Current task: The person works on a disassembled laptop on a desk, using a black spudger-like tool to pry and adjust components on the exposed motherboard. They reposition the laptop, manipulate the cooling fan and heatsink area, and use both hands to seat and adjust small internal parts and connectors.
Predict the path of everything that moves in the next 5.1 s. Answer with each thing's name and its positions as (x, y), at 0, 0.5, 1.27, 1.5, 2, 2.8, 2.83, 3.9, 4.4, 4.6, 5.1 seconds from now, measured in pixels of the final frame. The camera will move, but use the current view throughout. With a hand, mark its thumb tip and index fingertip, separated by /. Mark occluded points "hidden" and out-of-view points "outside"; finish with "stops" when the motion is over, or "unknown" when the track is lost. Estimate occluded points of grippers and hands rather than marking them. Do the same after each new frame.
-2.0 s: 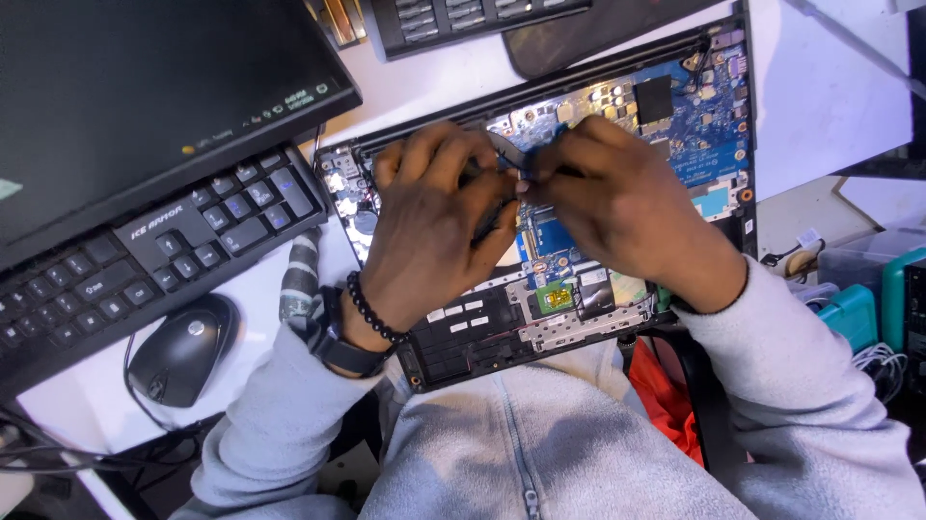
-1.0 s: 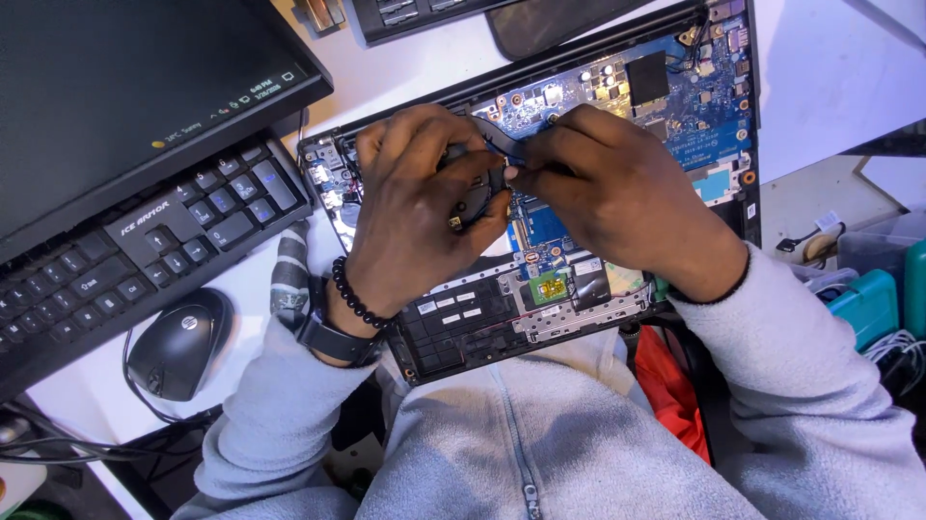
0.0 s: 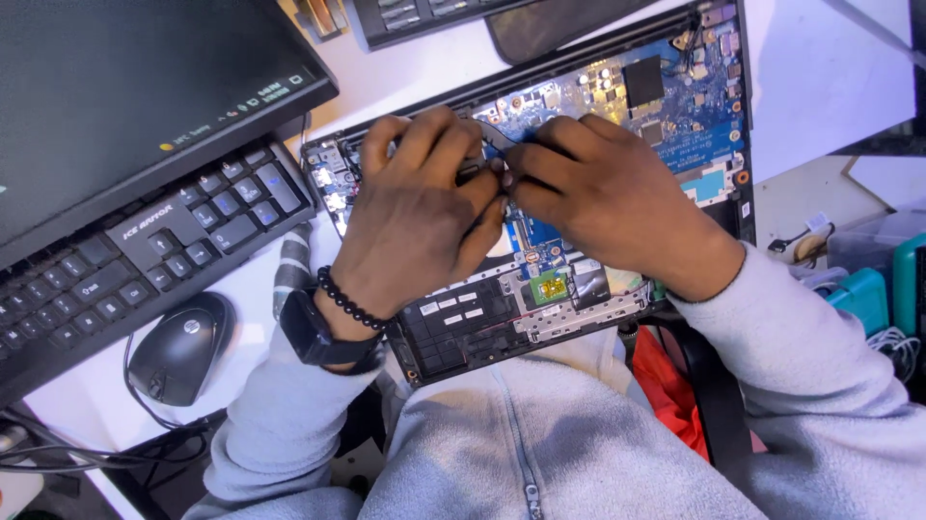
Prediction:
black laptop cooling fan: (463, 175) (461, 187) (463, 193) stops
left hand: (504, 202)/(481, 188) (506, 204)/(493, 171) (504, 201)/(485, 170) (506, 198)/(485, 168) (498, 204)/(486, 186) (507, 195)/(493, 162) (508, 196)/(494, 162) (507, 200)/(493, 173) (506, 199)/(485, 177) stops
right hand: (517, 179)/(524, 186) (515, 179)/(524, 174) (515, 184)/(526, 187) (522, 181)/(525, 184) (514, 187)/(529, 191) (538, 174)/(517, 168) (538, 173)/(517, 169) (521, 175)/(525, 179) (515, 179)/(526, 184) (519, 183)/(522, 184) (524, 179)/(530, 189)

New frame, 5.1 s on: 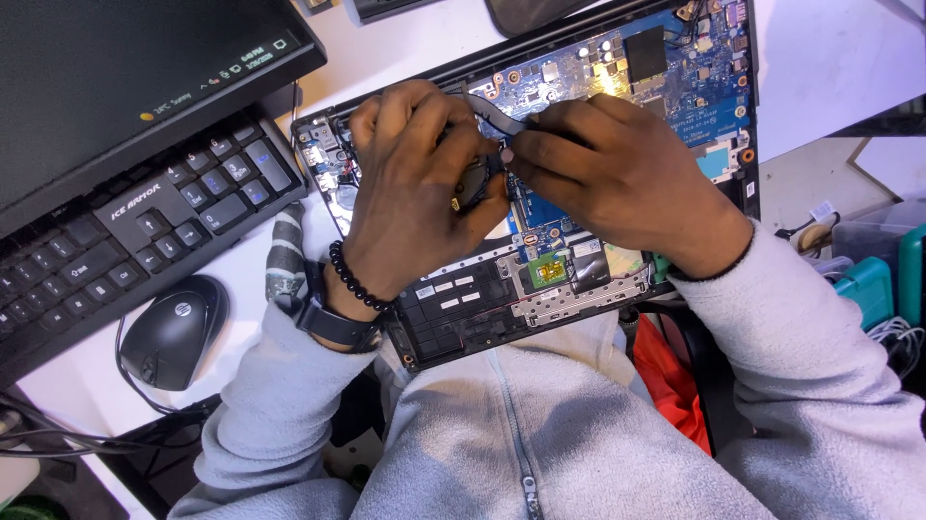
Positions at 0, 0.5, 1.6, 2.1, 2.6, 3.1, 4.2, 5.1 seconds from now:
black laptop cooling fan: (460, 170) (463, 172) (459, 170) (457, 170) (458, 170) (454, 166) (437, 155) (439, 158)
left hand: (504, 183)/(480, 156) (502, 171)/(490, 143) (505, 177)/(485, 144) (504, 174)/(483, 155) (503, 176)/(486, 158) (497, 169)/(484, 158) (488, 161)/(470, 141) (481, 165)/(468, 142)
right hand: (522, 155)/(528, 166) (512, 156)/(529, 161) (514, 160)/(503, 147) (502, 153)/(506, 150) (512, 155)/(507, 155) (500, 157)/(516, 159) (501, 151)/(508, 138) (504, 153)/(505, 140)

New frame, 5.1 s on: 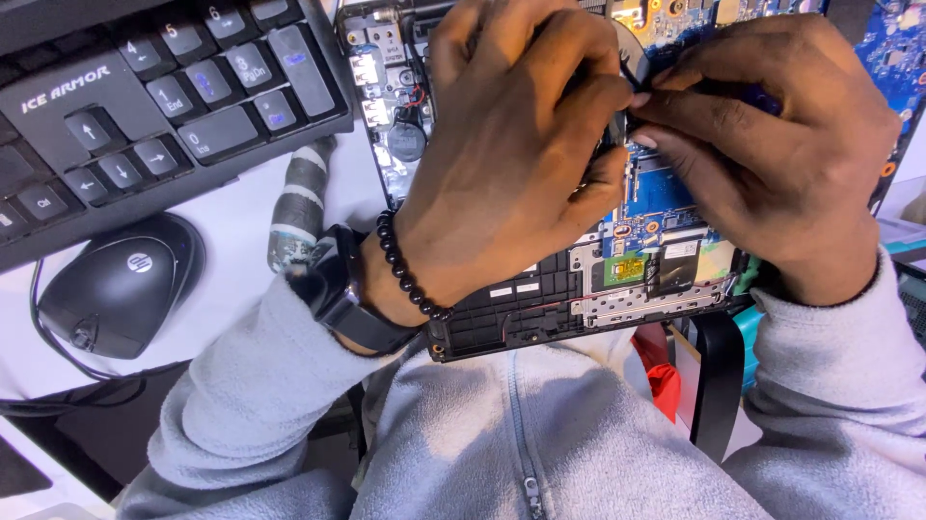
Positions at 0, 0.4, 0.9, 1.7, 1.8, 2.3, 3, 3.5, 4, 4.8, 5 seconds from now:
black laptop cooling fan: (557, 113) (558, 112) (558, 109) (540, 109) (539, 108) (544, 111) (545, 112) stops
left hand: (614, 135)/(615, 100) (614, 144)/(614, 97) (626, 126)/(610, 101) (617, 155)/(628, 126) (620, 149)/(636, 111) (622, 116)/(616, 115) (636, 117)/(624, 115) (647, 134)/(641, 136) (652, 137)/(640, 123) (639, 121)/(636, 129) (650, 127)/(630, 132)
right hand: (647, 123)/(644, 102) (644, 130)/(639, 105) (637, 119)/(642, 112) (657, 118)/(645, 115) (650, 111)/(643, 109) (650, 110)/(661, 115) (653, 110)/(658, 108) (648, 109)/(653, 103) (646, 121)/(656, 112) (649, 119)/(648, 117) (650, 131)/(647, 123)

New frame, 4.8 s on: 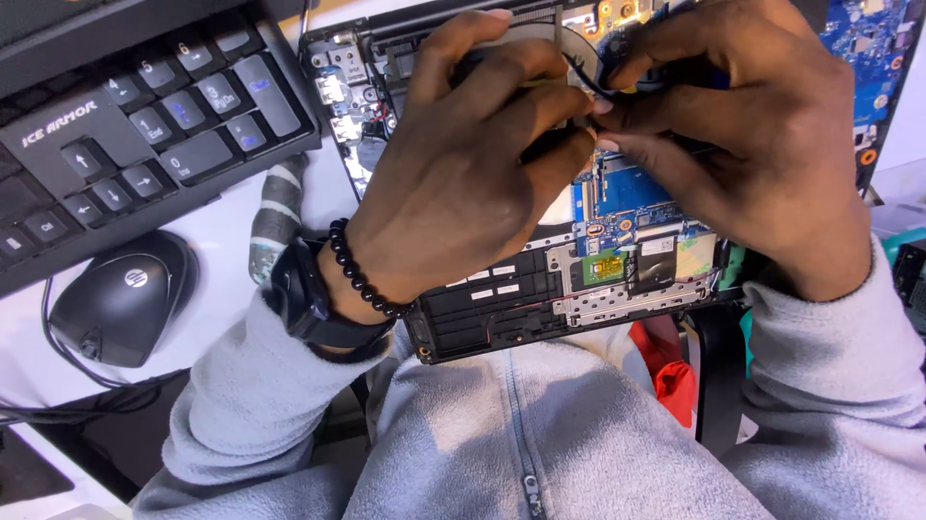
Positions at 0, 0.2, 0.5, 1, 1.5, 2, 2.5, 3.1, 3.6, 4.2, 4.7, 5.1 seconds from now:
left hand: (587, 127)/(585, 134) (598, 131)/(581, 137) (584, 131)/(580, 133) (592, 147)/(577, 141) (594, 151)/(579, 135) (585, 150)/(583, 137) (585, 148)/(582, 141) (583, 142)/(583, 140) (585, 146)/(594, 134) (580, 139)/(590, 134) (589, 153)/(583, 133) (589, 144)/(586, 137)

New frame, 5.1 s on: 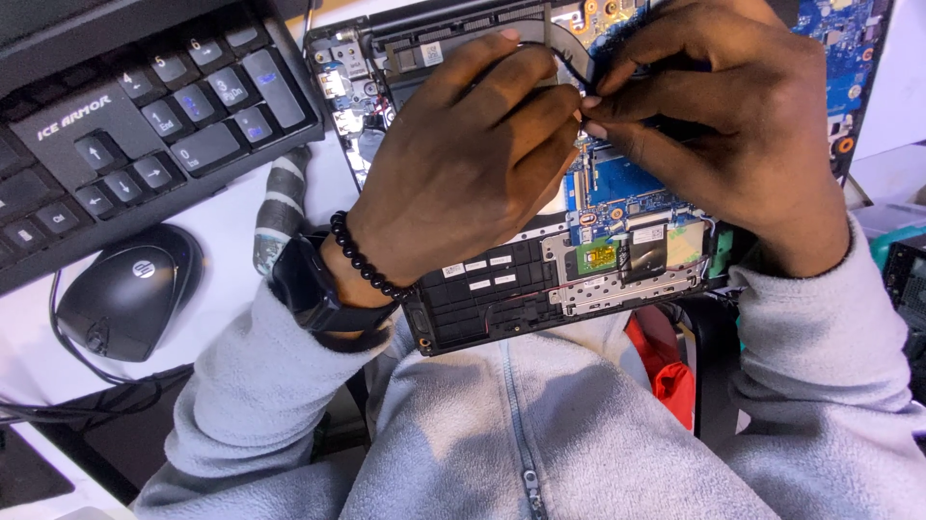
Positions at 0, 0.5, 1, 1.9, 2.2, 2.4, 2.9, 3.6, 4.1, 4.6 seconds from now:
left hand: (579, 130)/(577, 124) (574, 149)/(574, 129) (567, 138)/(573, 132) (574, 137)/(583, 109) (583, 139)/(573, 123) (584, 148)/(586, 109) (577, 131)/(586, 103) (577, 119)/(578, 115) (591, 135)/(572, 130) (583, 153)/(578, 135)

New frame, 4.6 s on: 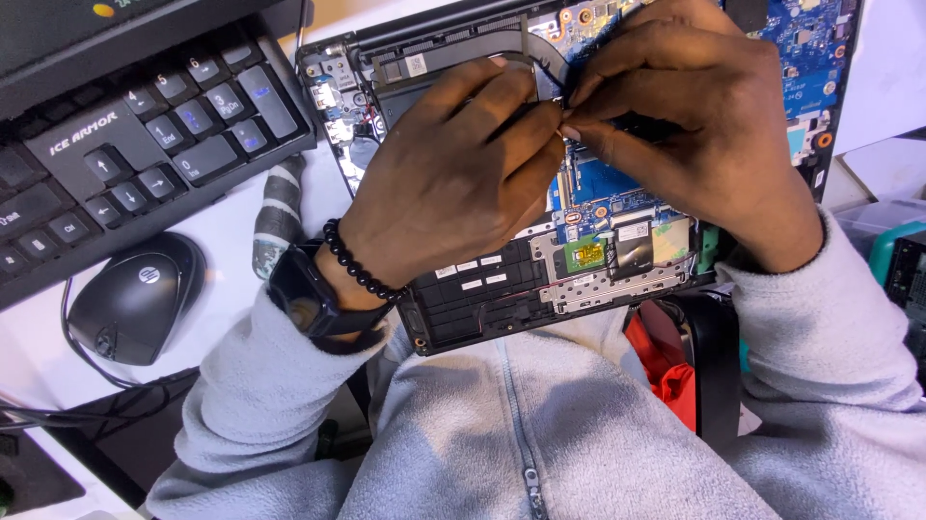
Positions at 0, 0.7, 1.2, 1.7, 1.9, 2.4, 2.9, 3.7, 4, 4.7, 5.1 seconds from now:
left hand: (561, 153)/(555, 136) (567, 142)/(552, 104) (562, 128)/(554, 114) (559, 116)/(546, 120) (567, 128)/(549, 117) (562, 142)/(557, 119) (553, 133)/(551, 126) (563, 136)/(545, 125) (564, 138)/(558, 132) (568, 130)/(557, 134) (572, 133)/(555, 121)

